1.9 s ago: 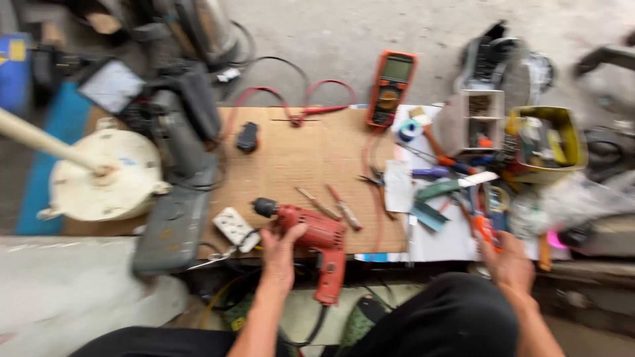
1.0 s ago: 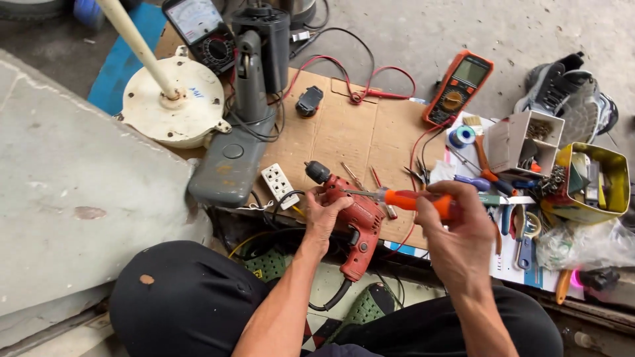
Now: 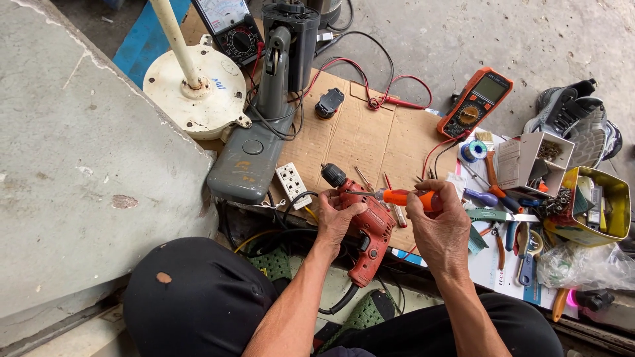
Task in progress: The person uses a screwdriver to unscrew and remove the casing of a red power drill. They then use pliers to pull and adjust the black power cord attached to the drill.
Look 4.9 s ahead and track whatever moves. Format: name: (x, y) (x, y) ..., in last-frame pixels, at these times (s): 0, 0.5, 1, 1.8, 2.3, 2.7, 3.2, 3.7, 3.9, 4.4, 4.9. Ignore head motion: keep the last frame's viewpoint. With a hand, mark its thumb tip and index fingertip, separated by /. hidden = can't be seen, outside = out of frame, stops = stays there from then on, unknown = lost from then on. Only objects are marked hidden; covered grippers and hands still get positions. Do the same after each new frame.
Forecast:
large orange-handled screwdriver: (395, 197) (389, 195) (384, 186) (384, 190) (421, 211) (425, 236) (432, 236) (420, 218) (416, 220) (422, 218) (426, 230)
left hand: (366, 206)/(339, 192) (367, 206)/(340, 192) (367, 207)/(340, 192) (366, 207)/(338, 192) (375, 207)/(349, 181) (378, 218)/(358, 188) (381, 221)/(363, 190) (371, 212)/(345, 184) (370, 211)/(343, 185) (374, 214)/(345, 186) (379, 218)/(351, 188)
right hand: (411, 196)/(418, 185) (402, 196)/(407, 185) (386, 190)/(395, 169) (390, 184)/(403, 183) (441, 195)/(437, 228) (429, 235)/(429, 262) (439, 223)/(427, 232) (455, 215)/(444, 225) (438, 232)/(443, 217) (450, 214)/(447, 219) (450, 223)/(440, 237)

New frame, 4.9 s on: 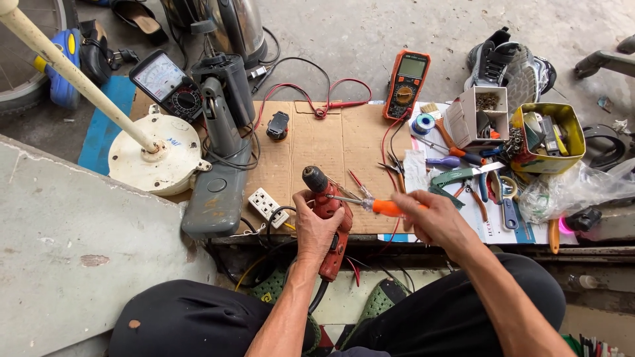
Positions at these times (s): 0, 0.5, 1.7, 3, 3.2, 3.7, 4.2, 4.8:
red power drill: (334, 210) (338, 216) (359, 222) (367, 211) stops
large orange-handled screwdriver: (380, 206) (374, 211) (400, 236) (415, 236) (421, 234) (418, 236) (423, 236) (418, 238)
left hand: (344, 211)/(312, 193) (344, 213)/(314, 188) (367, 225)/(351, 204) (380, 217)/(375, 190) (380, 216)/(373, 192) (381, 214)/(373, 191) (386, 215)/(375, 195) (381, 215)/(377, 198)
right hand: (394, 193)/(398, 209) (386, 205)/(391, 225) (405, 256)/(408, 229) (417, 233)/(406, 243) (418, 242)/(426, 228) (419, 232)/(428, 260) (423, 233)/(416, 243) (419, 230)/(411, 250)

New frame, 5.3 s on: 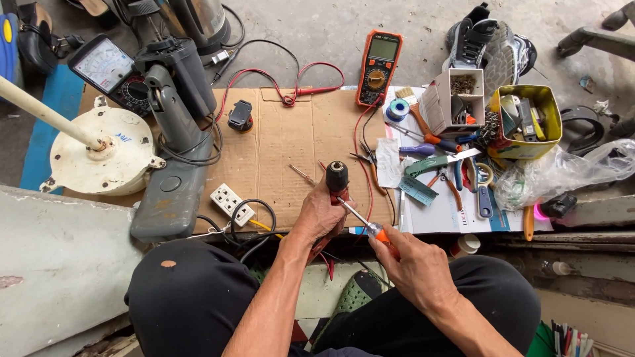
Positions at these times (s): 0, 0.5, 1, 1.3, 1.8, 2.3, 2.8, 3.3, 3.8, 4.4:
red power drill: (335, 203) (337, 201) (337, 199) (337, 202) (337, 200) (326, 219) (320, 245) (322, 248) stops
large orange-handled screwdriver: (379, 235) (378, 234) (377, 234) (379, 231) (379, 226) (362, 233) (349, 254) (349, 256) (352, 247) (349, 241)
left hand: (350, 205)/(345, 194) (356, 205)/(346, 185) (354, 204)/(347, 184) (355, 205)/(345, 183) (354, 201)/(345, 181) (329, 199)/(323, 172) (306, 196)/(313, 212) (307, 194)/(320, 213) (306, 194)/(326, 216) (307, 191)/(319, 212)
right hand: (373, 243)/(381, 226) (376, 229)/(370, 240) (365, 241)/(367, 242) (371, 239)/(379, 230) (370, 231)/(371, 241) (356, 238)/(365, 234) (350, 260)/(351, 268) (352, 265)/(357, 280) (354, 256)/(361, 238) (358, 252)/(357, 242)

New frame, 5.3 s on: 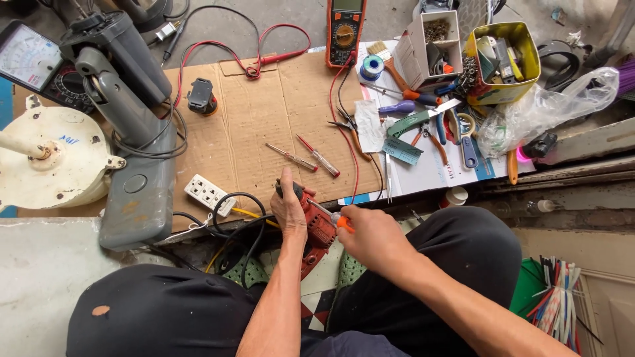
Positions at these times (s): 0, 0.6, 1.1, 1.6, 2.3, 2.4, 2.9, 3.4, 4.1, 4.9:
red power drill: (316, 225) (315, 222) (297, 209) (286, 199) (279, 189) (277, 191) (279, 192) (281, 192) (282, 193) (276, 192)
large orange-handled screwdriver: (342, 222) (341, 216) (367, 201) (330, 186) (286, 166) (278, 165) (271, 170) (269, 169) (269, 171) (275, 201)
left hand: (291, 171)/(309, 191) (289, 172)/(306, 191) (242, 160)/(263, 178) (215, 168)/(253, 175) (209, 163)/(245, 170) (203, 168)/(241, 169) (212, 165)/(241, 171) (222, 167)/(245, 173) (220, 170)/(243, 173) (212, 175)/(241, 170)
right hand: (341, 233)/(343, 218) (337, 223)/(340, 221) (365, 216)/(375, 200) (329, 195)/(335, 185) (284, 170)/(290, 163) (276, 171)/(281, 164) (298, 167)/(302, 171) (289, 169)/(296, 170) (277, 168)/(287, 172) (283, 205)/(298, 208)

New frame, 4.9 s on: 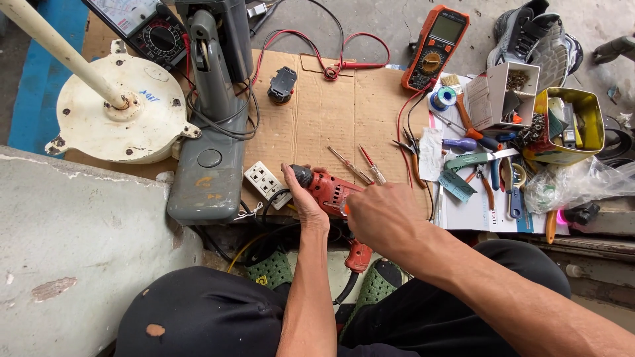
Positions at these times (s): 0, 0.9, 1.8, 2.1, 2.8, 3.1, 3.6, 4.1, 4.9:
red power drill: (338, 197) (337, 193) (345, 201) (346, 202) (356, 201) (357, 200) (357, 200) (359, 192) (364, 191)
large orange-handled screwdriver: (345, 208) hidden hidden hidden (430, 230) (426, 228) (402, 211) (412, 204) (412, 202)
left hand: (281, 166)/(307, 167) (299, 159)/(320, 171) (305, 165)/(311, 178) (327, 201)/(303, 167) (311, 161)/(331, 181) (310, 163)/(329, 182) (325, 155)/(329, 169) (355, 162)/(336, 158) (359, 161)/(341, 157)
right hand: (355, 214)/(367, 221) (361, 234)/(353, 224) (341, 239)/(336, 239) (343, 237)/(310, 180) (434, 238)/(427, 224) (430, 236)/(422, 222) (420, 220)/(419, 226) (429, 213)/(432, 206) (417, 198)/(422, 193)

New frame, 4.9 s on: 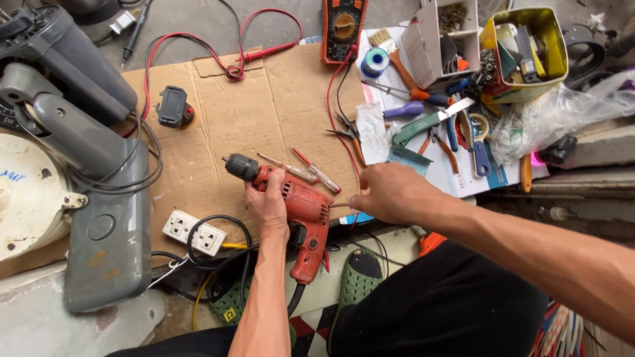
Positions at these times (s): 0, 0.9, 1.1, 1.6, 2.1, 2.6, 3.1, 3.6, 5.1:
large orange-handled screwdriver: (349, 204) (348, 208) (352, 211) (358, 242) (353, 240) (334, 238) (348, 240) (357, 242) (355, 244)
left hand: (284, 171)/(267, 169) (283, 171)/(267, 171) (276, 176)/(262, 175) (274, 182)/(259, 180) (275, 180)/(260, 178) (274, 178)/(259, 179) stops
right hand: (351, 201)/(360, 189) (355, 206)/(371, 202) (357, 213)/(369, 208) (362, 250)/(371, 251) (362, 254)/(371, 250) (365, 241)/(365, 246) (352, 242)/(361, 237) (354, 255)/(374, 242) (351, 248)/(373, 228)

